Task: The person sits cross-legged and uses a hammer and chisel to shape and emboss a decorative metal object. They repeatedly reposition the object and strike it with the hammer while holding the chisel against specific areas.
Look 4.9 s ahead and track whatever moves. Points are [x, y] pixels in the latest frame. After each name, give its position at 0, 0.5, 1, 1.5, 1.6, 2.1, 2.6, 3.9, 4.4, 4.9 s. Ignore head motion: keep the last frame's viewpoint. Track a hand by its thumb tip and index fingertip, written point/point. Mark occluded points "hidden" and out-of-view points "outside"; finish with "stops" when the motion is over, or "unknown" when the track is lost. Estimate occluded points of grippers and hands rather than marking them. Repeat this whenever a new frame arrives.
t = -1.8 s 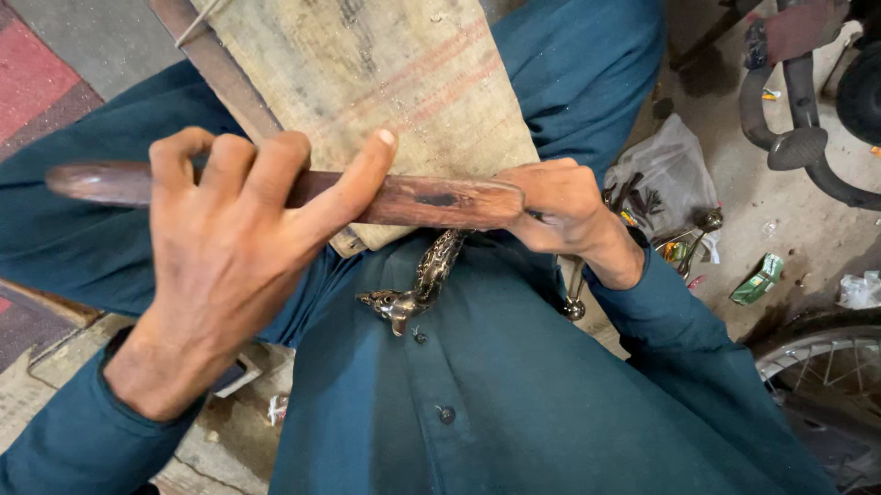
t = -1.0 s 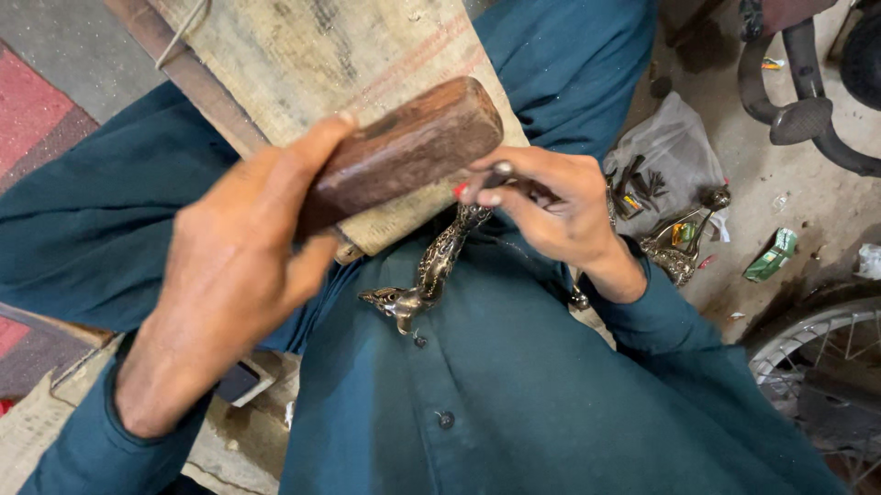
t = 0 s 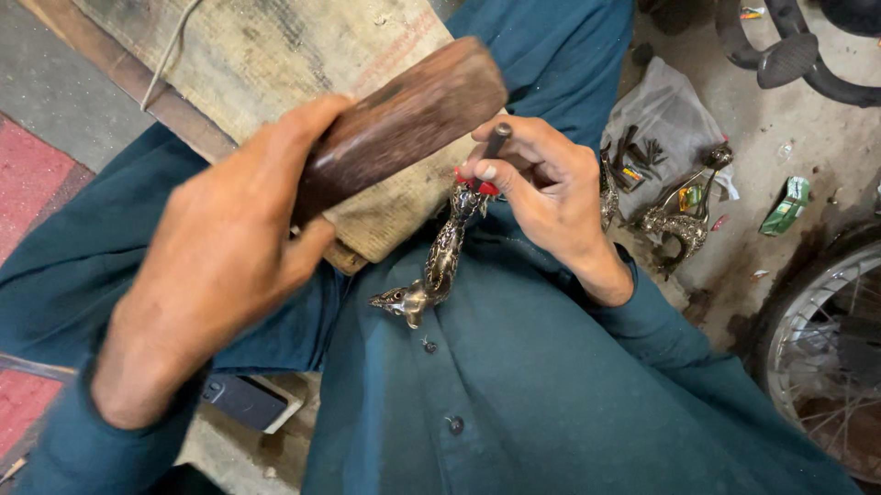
wooden mallet stick: [344, 154] [294, 136] [308, 129] [320, 191] [333, 202] [343, 247] [343, 264] [328, 242] [314, 246] [348, 207]
small metal chisel: [490, 151] [482, 158] [470, 157] [501, 182] [494, 193] hidden hidden hidden hidden hidden
left hand: [330, 221]/[335, 100] [304, 158]/[357, 68] [283, 158]/[335, 74] [322, 245]/[292, 128] [336, 256]/[308, 146] [329, 272]/[327, 206] [318, 254]/[340, 215] [303, 238]/[340, 204] [305, 233]/[346, 196] [324, 252]/[311, 164]
right hand: [482, 162]/[483, 131] [476, 170]/[470, 141] [470, 175]/[462, 154] [491, 195]/[487, 175] [484, 199]/[478, 181] [477, 208]/[489, 197] [500, 196]/[498, 188] [508, 188]/[510, 176] [500, 194]/[496, 182] [480, 188]/[485, 167]

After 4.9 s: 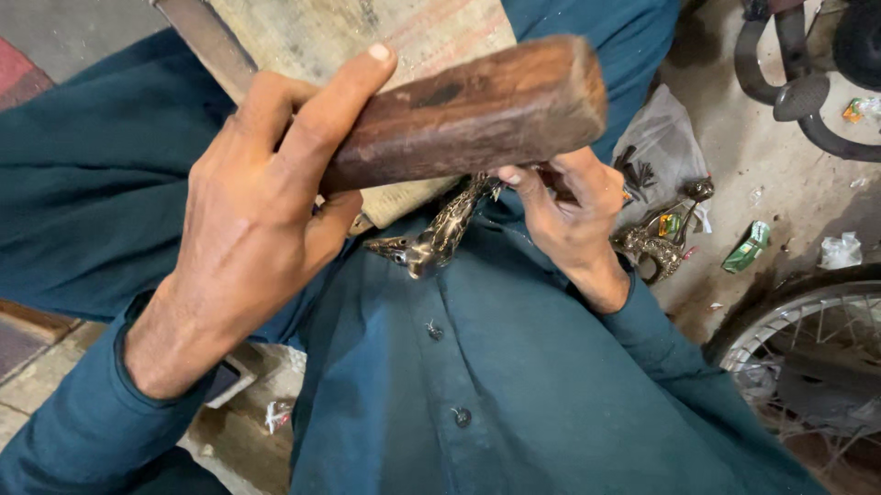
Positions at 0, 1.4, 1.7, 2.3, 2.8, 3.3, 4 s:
wooden mallet stick: [392, 138] [458, 301] [457, 319] [289, 214] [357, 257] [357, 270] [347, 275]
small metal chisel: hidden [517, 137] [476, 127] [507, 167] [489, 199] hidden hidden
engraved metal deer figurine: [458, 209] [471, 203] [476, 217] [504, 215] [511, 241] stops
left hand: [345, 191]/[375, 66] [450, 328]/[424, 261] [467, 343]/[449, 282] [365, 248]/[310, 215] [359, 291]/[326, 227] [317, 277]/[348, 222] [336, 264]/[374, 207]
right hand: [511, 161]/[523, 137] [511, 153]/[506, 128] [488, 152]/[470, 124] [507, 186]/[494, 164] [486, 208]/[474, 196] [483, 212]/[470, 195] [487, 205]/[479, 196]

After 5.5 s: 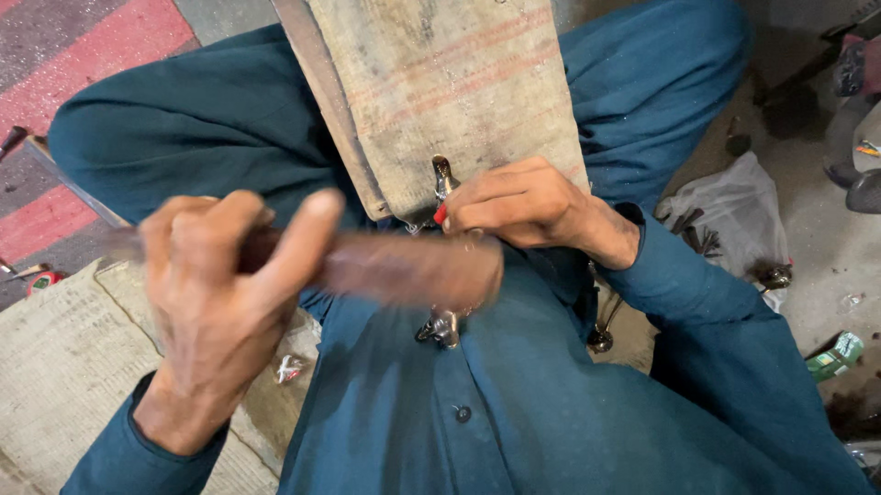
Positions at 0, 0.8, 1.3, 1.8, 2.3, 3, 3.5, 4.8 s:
wooden mallet stick: [324, 261] [302, 248] [294, 234] [436, 349] [415, 323] [393, 198] [381, 138] [325, 105]
small metal chisel: hidden hidden hidden [563, 164] [538, 217] [511, 275] [474, 274] [504, 182]
engraved metal deer figurine: [457, 247] [457, 247] [457, 247] [442, 243] [464, 210] [459, 247] [467, 204] [453, 201]
left hand: [289, 234]/[331, 197] [294, 239]/[324, 200] [276, 231]/[309, 181] [418, 365]/[434, 318] [391, 330]/[401, 263] [386, 243]/[397, 178] [381, 178]/[383, 120] [301, 156]/[308, 35]
right hand: [467, 221]/[459, 218] [473, 214]/[458, 210] [474, 209]/[454, 204] [556, 171]/[558, 165] [503, 269]/[486, 243] [508, 271]/[506, 266] [467, 258]/[468, 257] [494, 175]/[505, 162]

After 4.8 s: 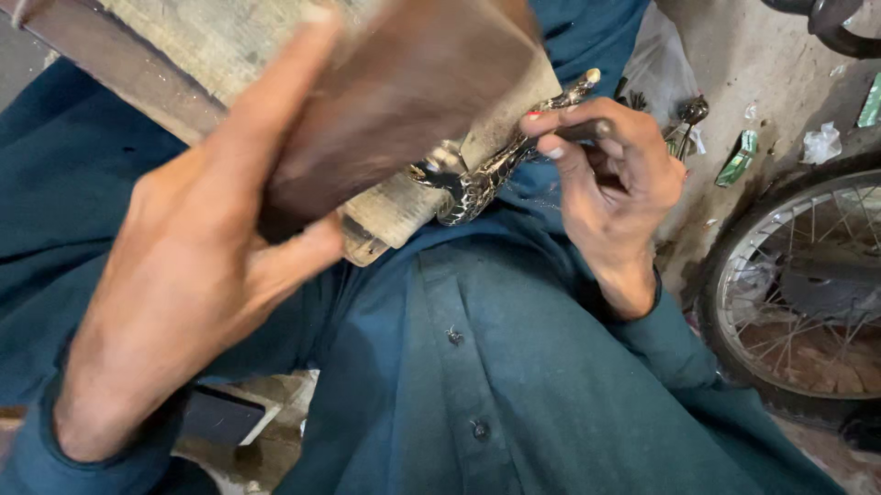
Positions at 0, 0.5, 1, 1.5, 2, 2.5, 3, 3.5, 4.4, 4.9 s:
wooden mallet stick: [351, 138] [375, 95] [430, 75] [430, 70] [460, 65] [439, 74] [448, 78] [424, 60] [413, 45] [455, 28]
small metal chisel: [575, 132] [567, 132] [566, 130] [565, 129] [567, 129] [560, 139] [570, 124] [561, 125] [562, 116] [561, 116]
left hand: [328, 223]/[298, 33] [330, 129]/[421, 33] [343, 108]/[424, 48] [330, 91]/[372, 48] [329, 88]/[384, 53] [314, 90]/[387, 38] [361, 128]/[433, 29] [356, 114]/[394, 29] [358, 121]/outside [370, 90]/outside
right hand: [550, 128]/[574, 108] [545, 133]/[569, 106] [539, 137]/[560, 120] [535, 133]/[566, 118] [536, 135]/[558, 116] [536, 136]/[551, 124] [547, 128]/[568, 117] [543, 131]/[556, 108] [542, 127]/[565, 103] [538, 124]/[563, 94]

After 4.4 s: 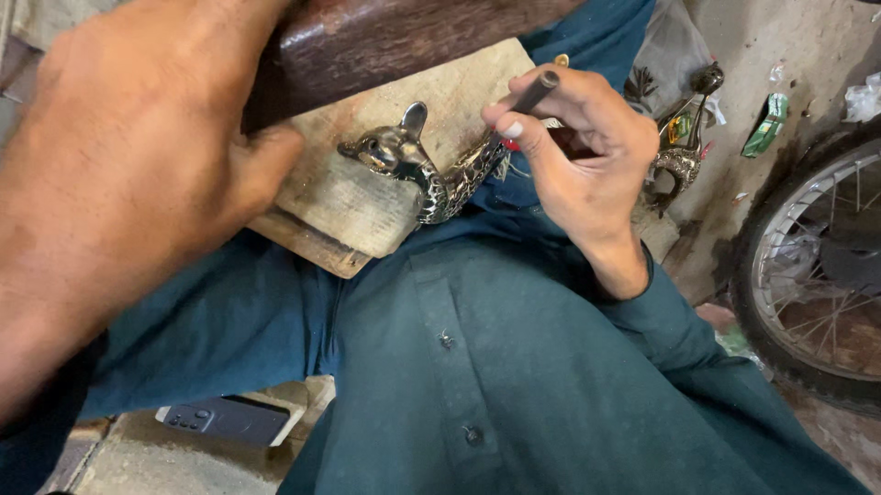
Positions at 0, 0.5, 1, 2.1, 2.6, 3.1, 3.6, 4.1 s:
wooden mallet stick: [337, 48] [378, 23] [389, 23] [342, 27] [389, 13] outside outside [179, 30]
small metal chisel: [527, 100] [526, 101] [524, 103] [520, 113] [527, 107] [527, 102] [513, 90] [632, 73]
left hand: [298, 130]/outside [302, 99]/[324, 1] [291, 46]/outside [308, 83]/outside [281, 73]/outside [349, 107]/outside [278, 35]/outside [176, 139]/outside
right hand: [508, 114]/[528, 87] [503, 112]/[524, 78] [502, 117]/[521, 90] [505, 119]/[510, 96] [510, 118]/[514, 88] [508, 112]/[522, 86] [500, 108]/[505, 71] [630, 73]/[636, 53]

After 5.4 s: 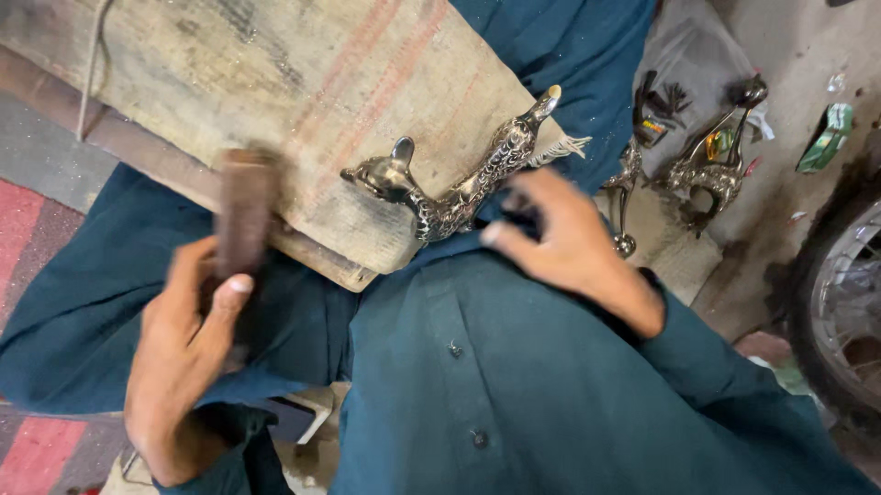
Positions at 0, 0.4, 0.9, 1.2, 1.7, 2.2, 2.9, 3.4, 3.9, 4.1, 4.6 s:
wooden mallet stick: [240, 247] [255, 241] [274, 232] stops
small metal chisel: [520, 213] [545, 214] [594, 214] [530, 131] outside hidden [663, 240] [490, 193] [507, 262] [513, 280] [502, 338]
engraved metal deer figurine: [482, 182] [476, 205] [444, 367] [355, 265] hidden hidden [559, 464] [448, 359] [356, 381] [302, 392] [294, 419]
left hand: [238, 274]/[213, 237] [419, 208]/[400, 147] [479, 220]/[477, 163] [321, 161]/[275, 103] outside/[41, 0] [237, 312]/[148, 275] [493, 320]/[485, 262] [499, 307]/[419, 244] [419, 319]/[406, 240] [398, 332]/[389, 269] [368, 339]/[361, 303]
right hand: [501, 230]/[514, 192] [451, 235]/[495, 159] [574, 233]/[561, 140] [561, 30]/outside outside unknown

